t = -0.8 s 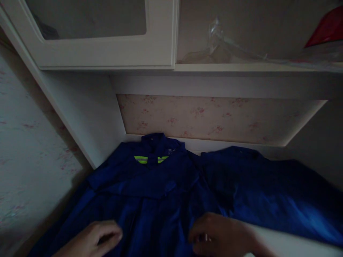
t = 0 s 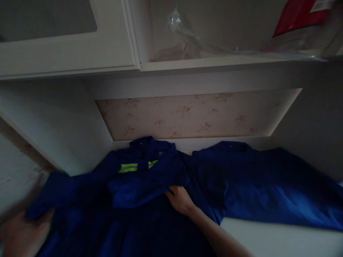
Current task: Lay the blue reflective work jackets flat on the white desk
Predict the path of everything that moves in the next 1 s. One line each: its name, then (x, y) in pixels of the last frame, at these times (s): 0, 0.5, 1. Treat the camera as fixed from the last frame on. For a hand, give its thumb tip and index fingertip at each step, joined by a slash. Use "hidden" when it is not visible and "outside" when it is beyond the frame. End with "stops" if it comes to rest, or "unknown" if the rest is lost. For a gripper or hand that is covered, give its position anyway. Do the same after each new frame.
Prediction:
blue reflective work jacket: (139, 211) (145, 199) (145, 199)
right hand: (166, 189)/(168, 197) (238, 208)/(235, 189) (240, 208)/(234, 195)

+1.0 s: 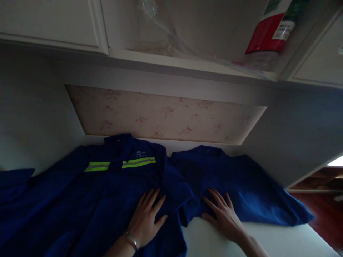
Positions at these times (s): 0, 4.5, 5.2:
blue reflective work jacket: (233, 187) (114, 208) (127, 202)
right hand: (204, 212)/(202, 198) (119, 210)/(122, 199) (199, 193)/(208, 182)

